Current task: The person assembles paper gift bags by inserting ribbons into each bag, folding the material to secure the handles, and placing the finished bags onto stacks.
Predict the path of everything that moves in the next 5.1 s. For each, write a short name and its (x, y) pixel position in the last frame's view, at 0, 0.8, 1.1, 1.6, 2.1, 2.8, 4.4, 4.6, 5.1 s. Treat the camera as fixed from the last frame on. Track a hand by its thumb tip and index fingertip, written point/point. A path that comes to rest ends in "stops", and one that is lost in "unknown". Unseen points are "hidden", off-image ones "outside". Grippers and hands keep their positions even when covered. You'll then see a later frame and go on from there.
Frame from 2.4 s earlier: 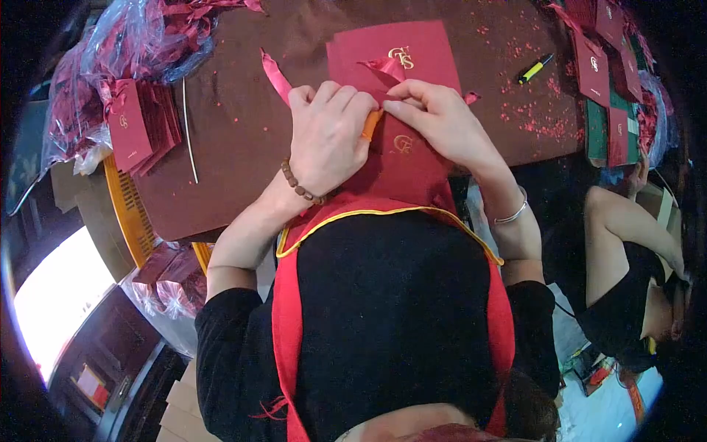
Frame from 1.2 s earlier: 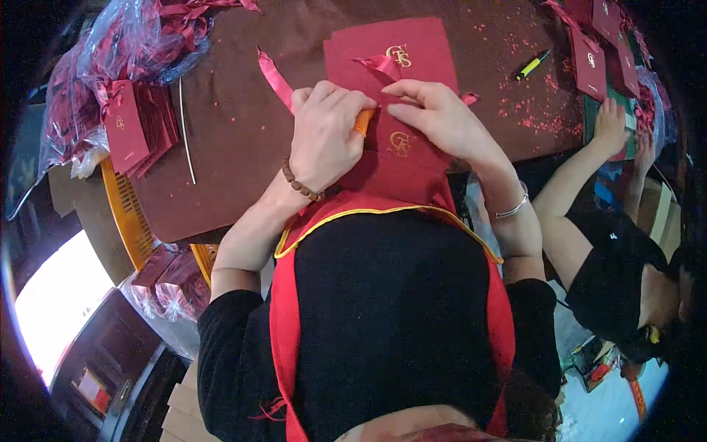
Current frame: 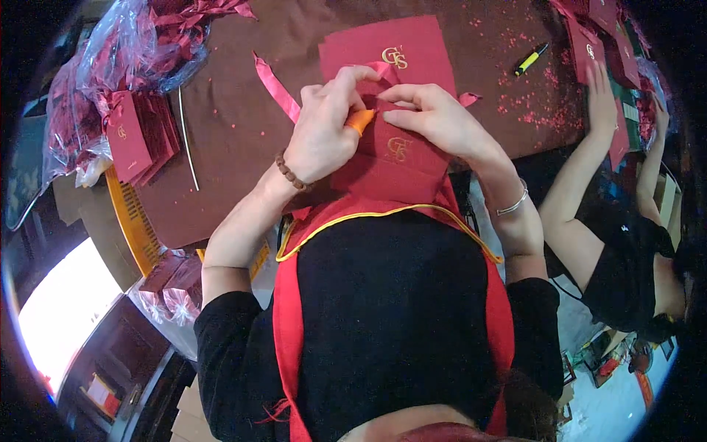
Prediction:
red paper gift bag with gold logo: (392, 152) (393, 156) (394, 159) (389, 158) (381, 163) (382, 152) (391, 150) (376, 149) (384, 153)
pink satin ribbon: (286, 102) (289, 108) (297, 115) (273, 86) (324, 143) (329, 127) (289, 121) (284, 102) (397, 114)
left hand: (361, 112)/(370, 77) (365, 117)/(390, 86) (373, 124)/(396, 94) (366, 118)/(366, 100) (355, 117)/(363, 116) (332, 53)/(340, 42) (190, 144)/(187, 131) (184, 106)/(200, 86) (373, 129)/(384, 114)
right hand: (385, 118)/(376, 101) (386, 122)/(378, 103) (390, 122)/(379, 99) (386, 129)/(379, 104) (378, 145)/(382, 120) (384, 134)/(388, 110) (435, 122)/(429, 108) (418, 122)/(413, 103) (413, 127)/(409, 110)

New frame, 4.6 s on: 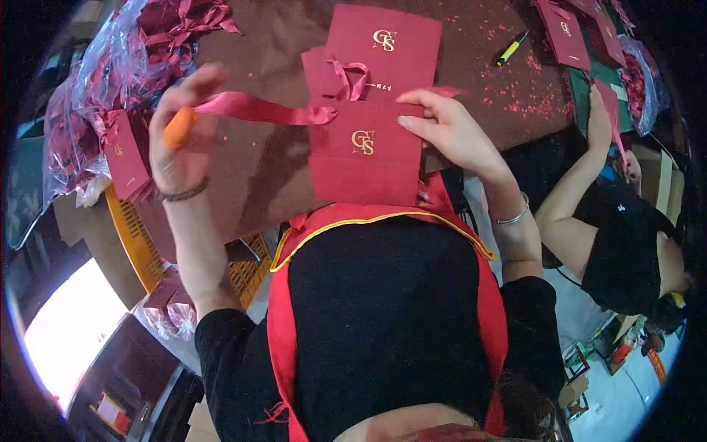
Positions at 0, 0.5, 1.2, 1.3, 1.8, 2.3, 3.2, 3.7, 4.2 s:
red paper gift bag with gold logo: (366, 151) (373, 155) (373, 161) (372, 161) (379, 164) (372, 165) (352, 166) (352, 167) (348, 172)
pink satin ribbon: (271, 112) (383, 115) (379, 128) (378, 125) hidden hidden (335, 177) stops
left hand: (176, 121)/(190, 101) (360, 132)/(369, 116) (366, 137)/(362, 135) (366, 135)/(363, 132) (369, 135)/(367, 130) (379, 131)/(377, 113) (373, 130)/(369, 125) (370, 127)/(365, 127) (364, 132)/(357, 131)
right hand: (405, 121)/(398, 104) (400, 127)/(395, 111) (394, 131)/(389, 113) (394, 130)/(389, 113) (396, 131)/(390, 114) (401, 136)/(396, 114) (394, 151)/(384, 138) (391, 151)/(384, 133) (388, 153)/(382, 137)

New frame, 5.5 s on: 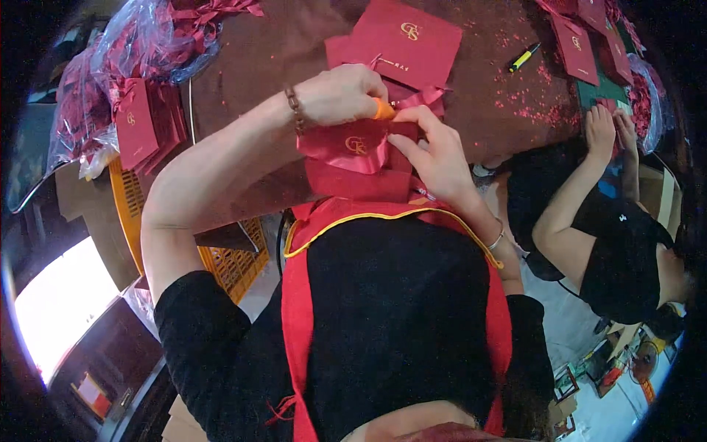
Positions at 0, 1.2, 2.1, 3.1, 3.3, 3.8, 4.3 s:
red paper gift bag with gold logo: (360, 155) (360, 151) (375, 136) (96, 152) (149, 125) (149, 123) (143, 124)
pink satin ribbon: (348, 161) (346, 156) (380, 107) hidden hidden hidden (126, 100)
red paper gift bag with gold logo: (405, 43) (405, 43) (405, 43) (405, 43) (398, 40) (395, 77) (393, 84)
left hand: (382, 117)/(372, 112) (357, 98)/(367, 63) (287, 8)/(317, 16) (80, 141)/(73, 117) (123, 106)/(115, 108) (159, 74)/(143, 74) (260, 6)/(254, 3)
right hand: (395, 139)/(397, 122) (394, 141)/(396, 122) (405, 133)/(418, 96) (381, 96)/(378, 73) (397, 73)/(400, 41) (400, 132)/(396, 97) (410, 89)/(409, 79)

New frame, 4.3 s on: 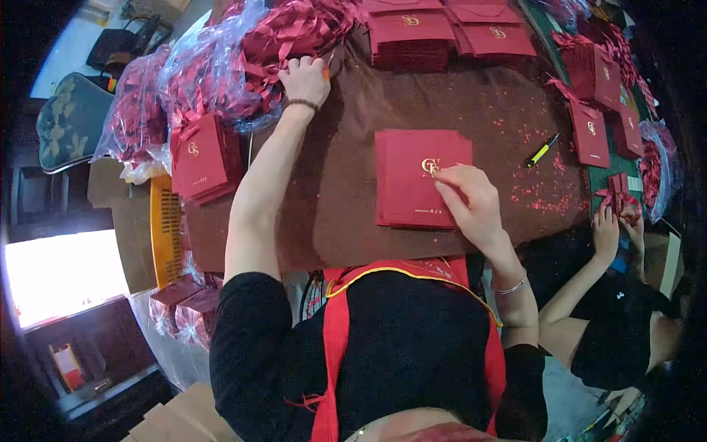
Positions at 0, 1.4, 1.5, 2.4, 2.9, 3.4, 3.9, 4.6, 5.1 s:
left hand: (323, 73)/(318, 68) (338, 192)/(339, 181) (337, 193)/(337, 181) (341, 203)/(338, 179) (338, 199)/(341, 173) (346, 194)/(349, 169) (352, 194)/(354, 169) (344, 182)/(345, 161) (347, 182)/(353, 167)
right hand: (441, 185)/(442, 176) (467, 317)/(482, 294) (468, 325)/(487, 309) (468, 328)/(475, 335) (470, 339)/(477, 344) (478, 329)/(482, 335) (506, 305)/(512, 312) (473, 324)/(480, 327) (475, 318)/(489, 310)

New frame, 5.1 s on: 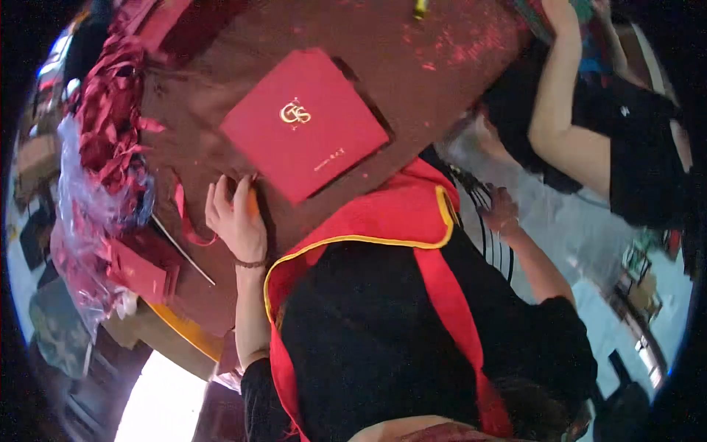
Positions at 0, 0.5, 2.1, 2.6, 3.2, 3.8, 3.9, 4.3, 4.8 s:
red paper gift bag with gold logo: (305, 124) (304, 124) (337, 161) (341, 163) (342, 167) (337, 169) stops
pink satin ribbon: (188, 230) (200, 216) (209, 224) (211, 223) (216, 223) (217, 223) (216, 224) (217, 224) (221, 229)
left hand: (249, 192)/(241, 176) (241, 165)/(239, 149) (281, 171)/(274, 163) (285, 169)/(279, 168) (284, 174)/(279, 175) (286, 170)/(282, 167) (285, 171)/(281, 170) (288, 174)/(282, 172) (293, 179)/(285, 177)
right hand: (480, 202)/(488, 185) (278, 102)/(267, 66) (299, 144)/(288, 139) (303, 147)/(293, 139) (305, 153)/(296, 148) stops

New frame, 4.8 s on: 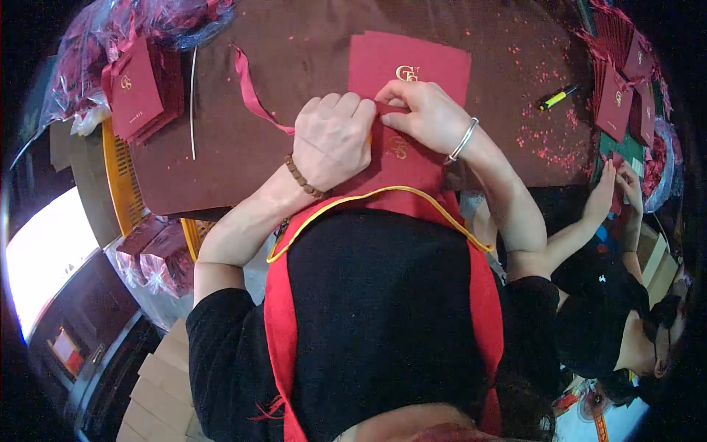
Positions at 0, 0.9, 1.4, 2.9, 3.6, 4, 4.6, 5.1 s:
red paper gift bag with gold logo: (394, 151) (393, 153) (386, 162) (385, 145) (382, 148) (376, 145) (388, 152) (382, 152)
pink satin ribbon: (261, 112) (259, 111) (309, 134) (335, 118) (283, 124) (336, 107) (326, 96) (305, 125)
left hand: (363, 125)/(362, 119) (361, 124)/(358, 106) (364, 109)/(361, 108) (301, 139)/(319, 98) (207, 151)/(201, 131) (310, 117)/(316, 102) (404, 145)/(413, 127) (375, 121)/(385, 103)
right hand: (386, 118)/(381, 100) (392, 124)/(393, 104) (390, 134)/(386, 120) (430, 131)/(432, 118) (423, 129)/(424, 117) (420, 123)/(423, 109) stops

